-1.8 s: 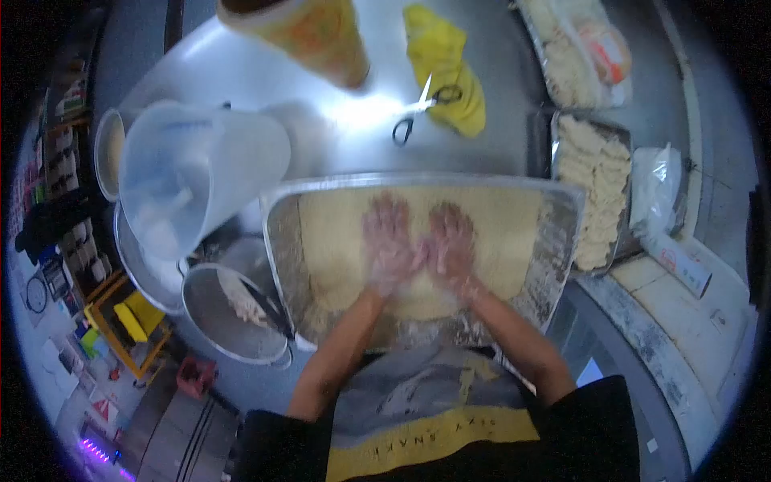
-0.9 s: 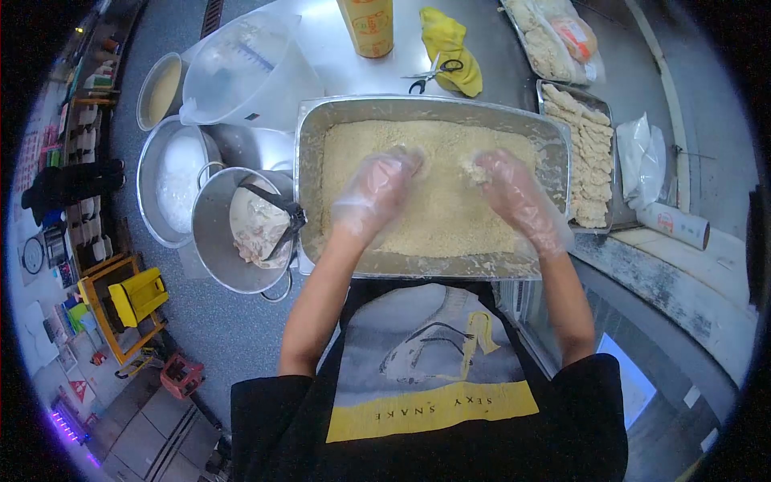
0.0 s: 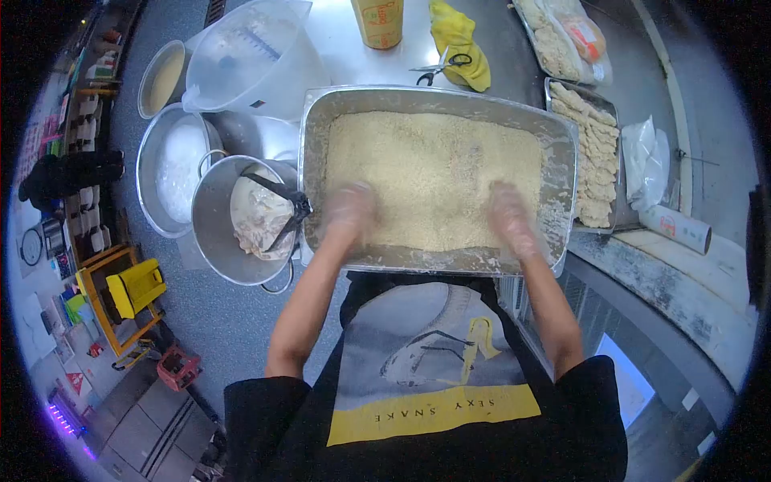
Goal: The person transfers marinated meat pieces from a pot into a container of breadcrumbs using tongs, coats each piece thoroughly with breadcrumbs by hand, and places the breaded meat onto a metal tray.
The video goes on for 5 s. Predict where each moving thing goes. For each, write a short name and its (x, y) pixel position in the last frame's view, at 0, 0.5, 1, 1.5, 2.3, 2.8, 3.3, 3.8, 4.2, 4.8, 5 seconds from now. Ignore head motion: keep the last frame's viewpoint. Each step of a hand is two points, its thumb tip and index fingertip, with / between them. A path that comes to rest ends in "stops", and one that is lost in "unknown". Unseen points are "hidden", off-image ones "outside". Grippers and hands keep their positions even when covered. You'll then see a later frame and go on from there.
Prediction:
breaded meat piece: (465, 163) hidden hidden hidden (484, 172) (585, 211) (622, 113) (607, 110) stops
breaded meat piece: hidden hidden hidden hidden hidden hidden hidden hidden hidden (396, 168) (390, 197)
left hand: (363, 211)/(359, 204) (421, 159)/(405, 141) (438, 166)/(422, 137) (434, 169)/(420, 138) (456, 186)/(454, 176) (591, 207)/(590, 207) (625, 112)/(617, 108) (605, 111)/(602, 105) (553, 166)/(546, 154) (366, 238)/(360, 244) (364, 215)/(362, 202)
right hand: (481, 217)/(484, 188) (499, 182)/(505, 159) (441, 165)/(452, 138) (443, 160)/(452, 137) (498, 204)/(500, 162) (588, 234)/(592, 203) (632, 122)/(632, 113) (624, 119)/(621, 113) (588, 149)/(581, 139) (405, 182)/(405, 165) (414, 199)/(395, 181)

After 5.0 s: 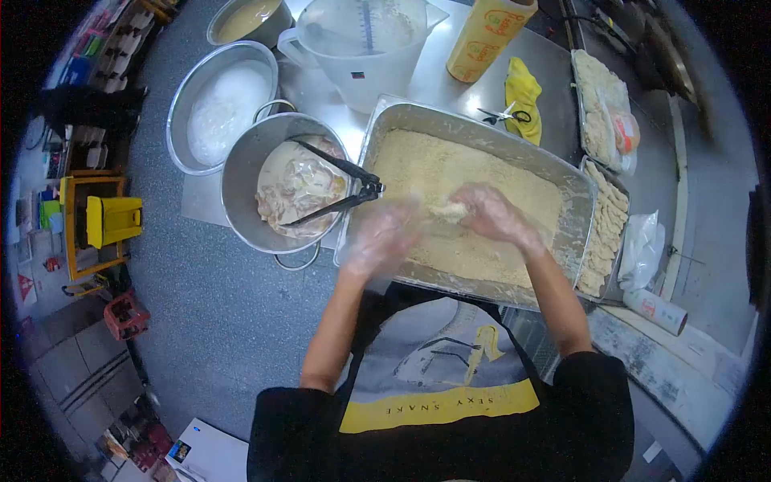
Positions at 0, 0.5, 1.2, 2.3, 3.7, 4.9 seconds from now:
breaded meat piece: (446, 212) (486, 216) (614, 284) (623, 282) (621, 288) (607, 288)
left hand: (417, 220)/(417, 208) (471, 210)/(460, 212) (600, 274)/(594, 269) (600, 294)/(601, 289) (600, 277)/(602, 275) (592, 287)/(591, 284)
right hand: (463, 221)/(452, 200) (494, 254)/(504, 220) (623, 292)/(624, 284) (625, 290)/(628, 284) (624, 299)/(627, 288) (611, 292)/(612, 289)

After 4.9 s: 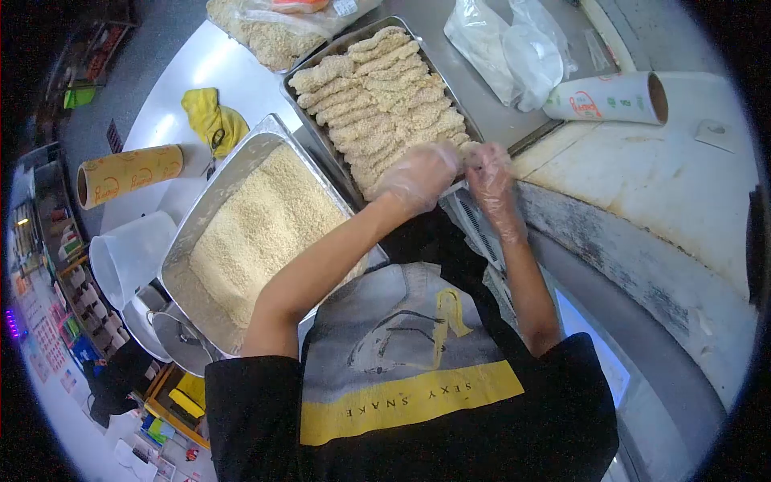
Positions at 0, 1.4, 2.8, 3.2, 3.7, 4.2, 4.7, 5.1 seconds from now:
black tongs: hidden (183, 370) (180, 404) (160, 397) (177, 418) (183, 427) (159, 440) (185, 404)
marinated meat piece: hidden hidden (208, 329) (180, 318) (214, 342) (222, 352) (174, 326) (259, 320)
left hand: (439, 178)/(438, 174) (231, 356)/(235, 353) (257, 339)/(256, 334) (246, 348)/(246, 346) (240, 353)/(243, 348) stops
right hand: (473, 159)/(472, 152) (194, 372)/(170, 351) (184, 385)/(172, 378) (161, 375)/(151, 369) (180, 401)/(170, 393) (185, 411)/(173, 402) (165, 438)/(146, 430) (202, 402)/(195, 393)

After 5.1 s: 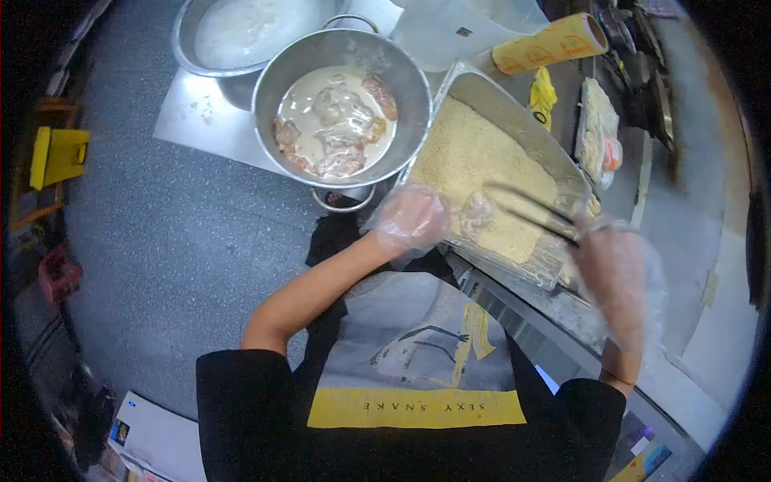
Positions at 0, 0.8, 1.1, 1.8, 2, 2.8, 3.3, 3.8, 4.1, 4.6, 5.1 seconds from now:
black tongs: (536, 212) (411, 114) (375, 165) (386, 114) (390, 101) (411, 177) (427, 112) (578, 237) (597, 229) (557, 162) (405, 125)
marinated meat piece: hidden (358, 128) (346, 154) (340, 132) (343, 123) (338, 166) (349, 74) (445, 178) (536, 176) (509, 205) (509, 205)
left hand: (443, 216)/(432, 215) (440, 219)/(432, 214) (442, 219)/(434, 211) (440, 222)/(432, 217) (441, 221)/(433, 216) (444, 217)/(438, 212) (439, 219)/(433, 212) (438, 217)/(430, 211) (449, 212)/(436, 211) (450, 214)/(436, 214) (478, 214)/(453, 187)
right hand: (589, 254)/(593, 242) (488, 117)/(472, 82) (441, 137)/(410, 118) (482, 105)/(464, 80) (458, 101)/(469, 78) (486, 186)/(483, 145) (484, 143)/(489, 114) (637, 300)/(648, 256) (627, 279)/(639, 258) (583, 210)/(601, 175) (508, 178)/(502, 162)

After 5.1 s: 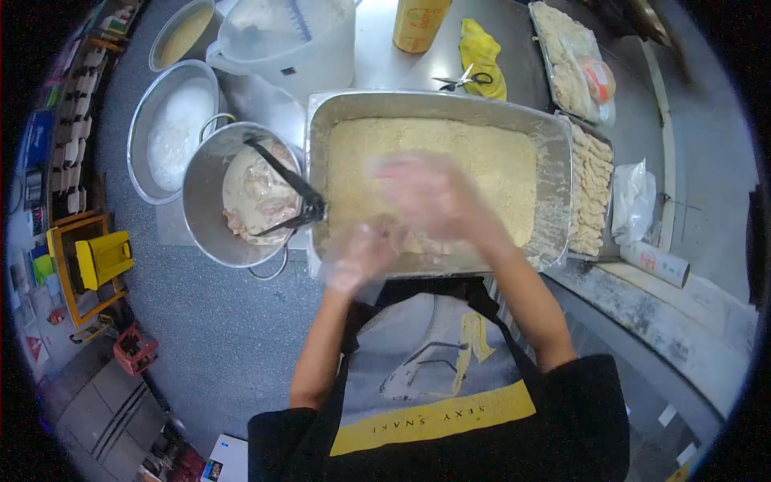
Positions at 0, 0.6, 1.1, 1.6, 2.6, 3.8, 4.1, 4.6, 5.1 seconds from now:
marinated meat piece: (434, 224) (434, 224) hidden hidden hidden (409, 176) (390, 179) (410, 152) (410, 161)
marinated meat piece: (469, 200) (469, 200) hidden hidden hidden (477, 185) (483, 181) (500, 155) (466, 159)
left hand: (405, 236)/(381, 214) (436, 144)/(421, 129) (442, 209)/(413, 171) (398, 247)/(388, 232) (425, 147)/(417, 118) (407, 190)/(415, 167) (402, 195)/(403, 168) (416, 176)/(427, 164) (394, 228)/(385, 222)
right hand: (390, 202)/(383, 185) (462, 147)/(464, 132) (448, 190)/(458, 155) (488, 235)/(482, 219) (464, 153)/(469, 128) (480, 193)/(478, 177) (496, 190)/(490, 179) (507, 174)/(505, 160) (471, 222)/(469, 203)

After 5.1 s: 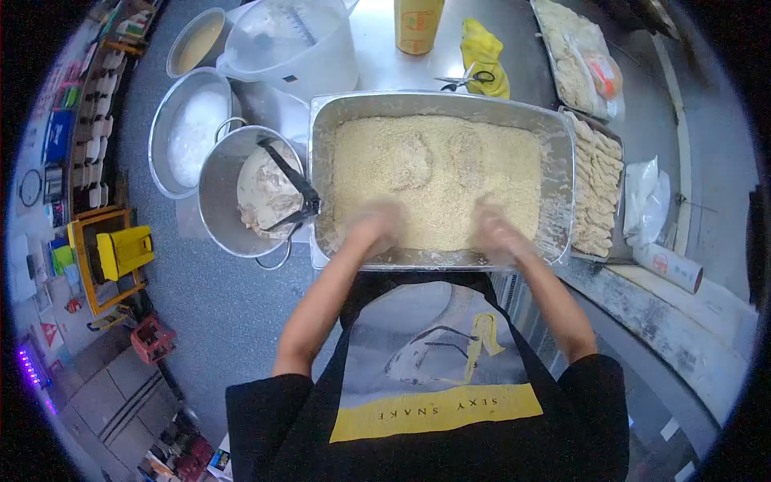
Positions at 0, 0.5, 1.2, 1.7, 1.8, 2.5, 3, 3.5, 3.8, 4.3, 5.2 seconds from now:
marinated meat piece: (465, 159) (465, 159) hidden hidden hidden (487, 172) (467, 158) (467, 158) hidden hidden (472, 160)
left hand: (395, 226)/(387, 220) (387, 206)/(381, 207) (427, 170)/(412, 139) unknown
right hand: (474, 222)/(473, 204) (489, 210)/(487, 198) (448, 162)/(456, 134) (441, 170)/(449, 141) (440, 166)/(449, 136) (495, 192)/(492, 169) (494, 220)/(493, 204) (482, 204)/(484, 181) (468, 222)/(463, 214) (442, 161)/(451, 137) (471, 168)/(468, 152)

